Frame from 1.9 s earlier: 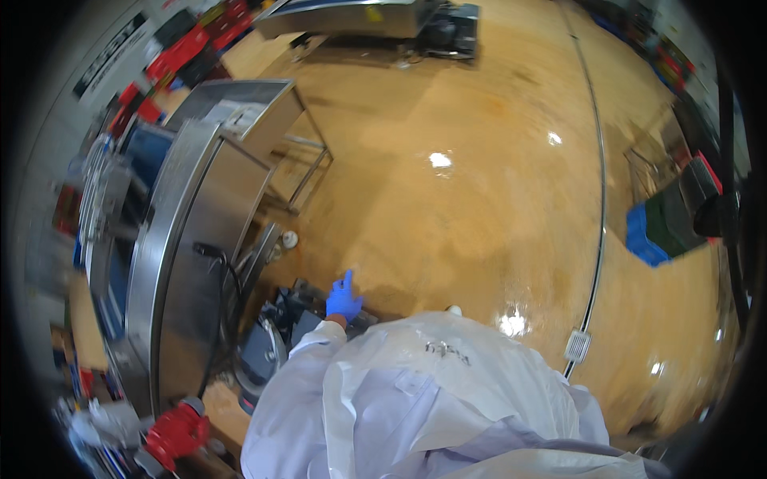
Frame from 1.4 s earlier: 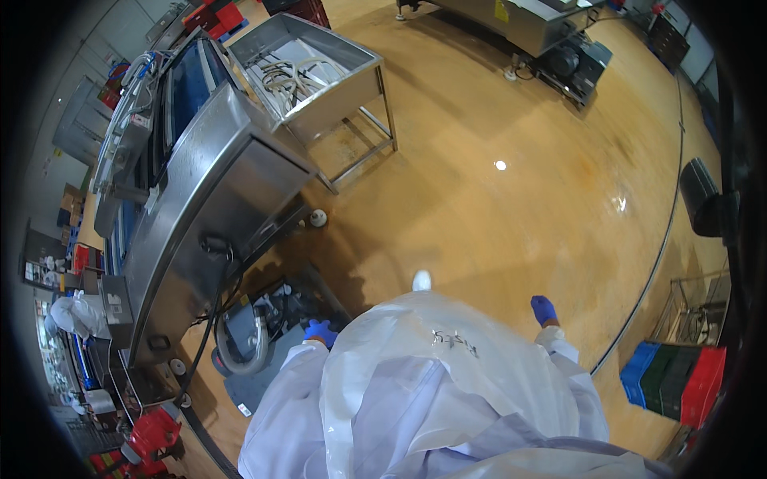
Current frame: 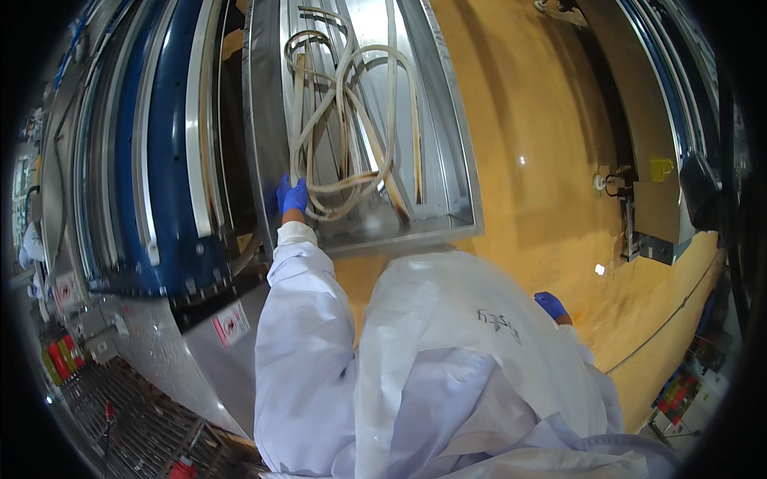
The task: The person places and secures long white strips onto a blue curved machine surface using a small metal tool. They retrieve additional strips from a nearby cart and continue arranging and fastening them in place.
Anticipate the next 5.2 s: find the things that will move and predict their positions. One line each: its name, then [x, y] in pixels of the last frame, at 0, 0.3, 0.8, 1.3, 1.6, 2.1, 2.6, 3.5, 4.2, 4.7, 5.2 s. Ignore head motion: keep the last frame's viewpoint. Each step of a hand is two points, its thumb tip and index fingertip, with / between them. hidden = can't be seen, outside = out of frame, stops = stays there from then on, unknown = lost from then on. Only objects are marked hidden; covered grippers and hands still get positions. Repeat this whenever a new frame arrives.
bunch of white rubber strips: [326, 126] [321, 111] [309, 121] [366, 105] [380, 102] [383, 98] [380, 97] [446, 139] [456, 338] outside outside
long metal clamping bar: hidden hidden hidden hidden hidden hidden [307, 135] [347, 164] [407, 323] [355, 429] [355, 466]
long metal clamping bar: hidden hidden hidden hidden hidden hidden [313, 133] [356, 160] [413, 318] [358, 425] [354, 464]
left hand: [304, 178]/[285, 177] [314, 189]/[291, 197] [320, 180]/[305, 183] [362, 166]/[360, 163] [322, 195]/[304, 187] [335, 191]/[314, 192] [335, 190]/[321, 191] [363, 226]/[381, 220] [479, 413]/[466, 413] [469, 446]/[464, 445] [415, 471]/[417, 469]
right hand: [535, 299]/[535, 295] [538, 271]/[538, 264] [529, 232]/[527, 221] [461, 143]/[446, 138] [479, 150]/[465, 149] [477, 151]/[464, 151] [472, 148]/[460, 149] [454, 157]/[437, 162] [410, 340]/[408, 338] [424, 460]/[423, 453] outside

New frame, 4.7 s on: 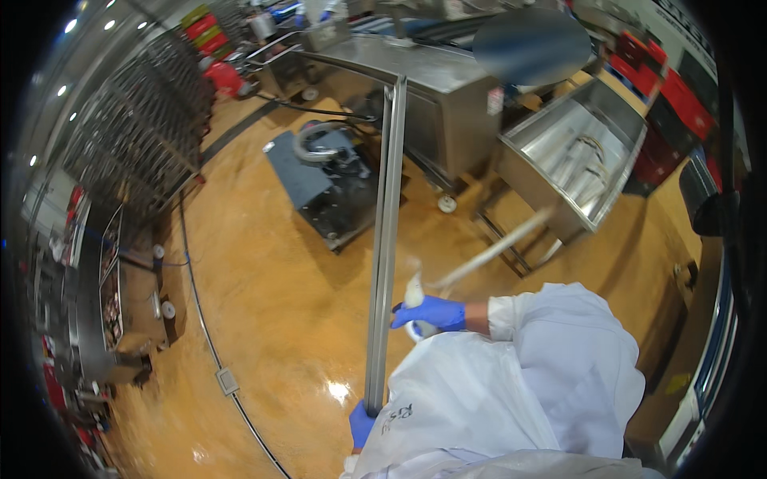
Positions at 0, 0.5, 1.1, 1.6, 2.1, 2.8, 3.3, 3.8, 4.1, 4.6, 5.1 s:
bunch of white rubber strips: [416, 293] [272, 277] [219, 213] [219, 161] [223, 125] [256, 77] [288, 54] [315, 34] outside [416, 12] [437, 56]
long metal clamping bar: [383, 239] [252, 302] [175, 269] [186, 196] [202, 145] [248, 75] [279, 47] [304, 36] [316, 26] [359, 2] outside
long metal clamping bar: [392, 239] [283, 309] [200, 286] [209, 217] [223, 163] [267, 91] [293, 61] [315, 52] [327, 41] [369, 13] [413, 8]
left hand: [388, 405]/[377, 404] [276, 378]/[274, 383] [194, 318]/[194, 322] [175, 239]/[174, 243] [180, 184]/[180, 186] [216, 109]/[217, 110] [246, 74]/[247, 74] [266, 59]/[267, 59] [279, 45]/[281, 45] [322, 20]/[325, 19] [360, 5]/[363, 5]
right hand: [394, 317]/[394, 319] [232, 284]/[235, 284] [179, 211]/[181, 209] [183, 159]/[186, 159] [189, 115]/[191, 115] [229, 64]/[232, 65] [260, 39]/[263, 40] [291, 20]/[294, 21] outside outside [403, 29]/[407, 26]

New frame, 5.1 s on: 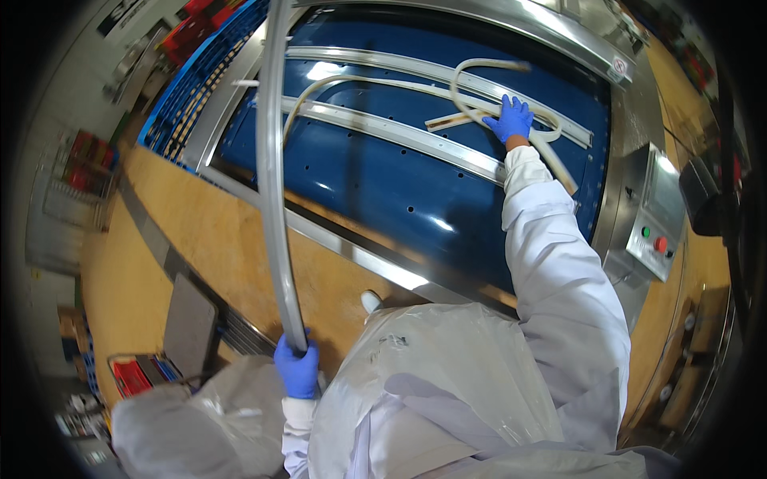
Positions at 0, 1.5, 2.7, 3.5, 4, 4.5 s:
bunch of white rubber strips: [467, 102] [480, 120] stops
long metal clamping bar: [270, 180] [430, 153] [347, 100] [327, 166] [337, 159] [341, 161]
long metal clamping bar: [277, 180] [438, 138] [412, 116] stops
left hand: [310, 342]/[304, 332] [353, 87]/[358, 76] [280, 148]/[284, 140] [247, 146]/[244, 138] [249, 141]/[246, 130] [242, 136]/[246, 128]
right hand: [483, 119]/[504, 94] [434, 148]/[427, 149] outside/[372, 1] [352, 175]/[369, 185] [347, 183]/[355, 161] [355, 178]/[356, 163]

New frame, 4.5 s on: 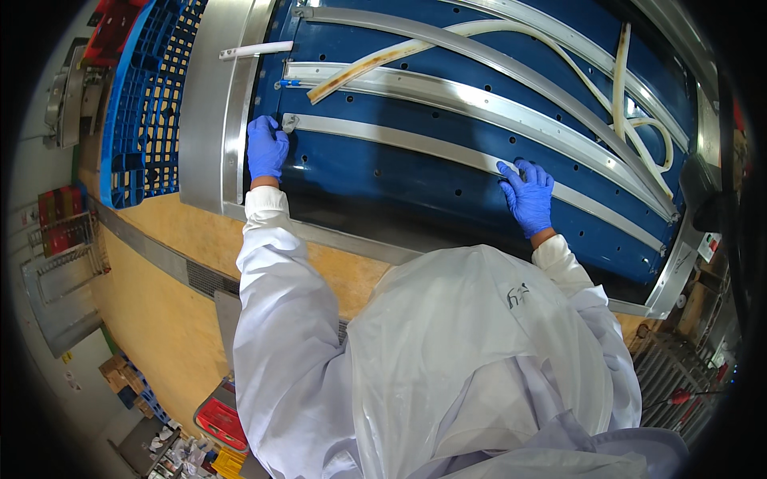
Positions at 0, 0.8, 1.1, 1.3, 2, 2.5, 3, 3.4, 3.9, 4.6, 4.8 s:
long metal clamping bar: [473, 158] [472, 159] [472, 159] [472, 159] [463, 157] stops
left hand: [276, 133]/[277, 119] [282, 134]/[277, 115] [287, 136]/[283, 123] [284, 130]/[281, 118] [268, 128]/[269, 114] [273, 123]/[274, 113] [263, 132]/[250, 108] [262, 129]/[260, 119] [270, 118]/[267, 114] [261, 135]/[267, 120] [263, 131]/[270, 117]
right hand: [503, 185]/[502, 165] [502, 186]/[502, 166] [509, 183]/[501, 168] [509, 182]/[499, 171] [493, 179]/[480, 168] stops

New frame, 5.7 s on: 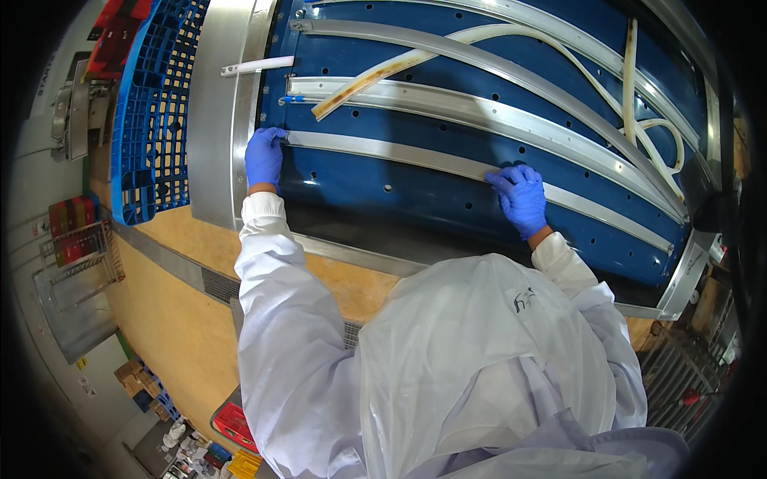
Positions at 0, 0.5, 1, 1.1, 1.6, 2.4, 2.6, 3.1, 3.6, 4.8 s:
left hand: [275, 140]/[280, 130] [279, 138]/[275, 131] [279, 132]/[276, 137] [284, 128]/[279, 135] [282, 142]/[274, 131] [279, 134]/[265, 146] [281, 134]/[275, 137] stops

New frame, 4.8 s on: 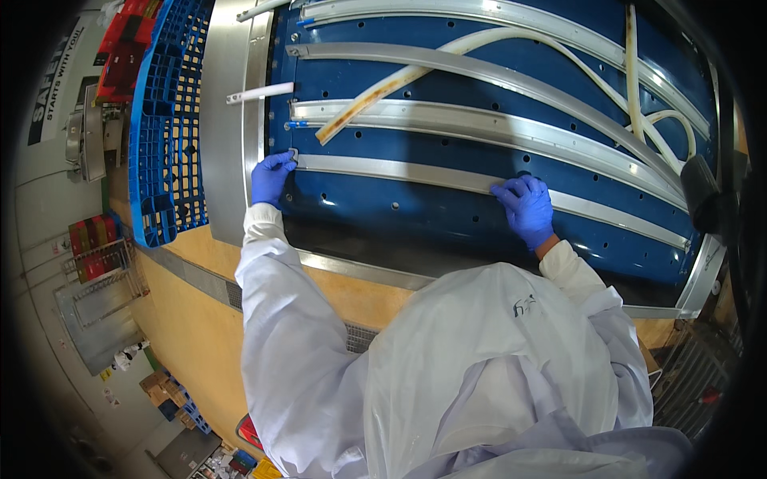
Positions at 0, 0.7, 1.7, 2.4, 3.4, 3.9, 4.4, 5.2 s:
long metal clamping bar: [477, 183] [583, 206] [641, 239] [673, 232] stops
left hand: [294, 163]/[291, 153] [396, 182]/[399, 170] [675, 244]/[685, 232] [671, 245]/[677, 230] [674, 243]/[681, 228] [670, 243]/[677, 229] [671, 243]/[677, 228] [671, 239]/[679, 223]
right hand: [508, 200]/[495, 189] [604, 239]/[611, 228] [671, 242]/[680, 235] stops

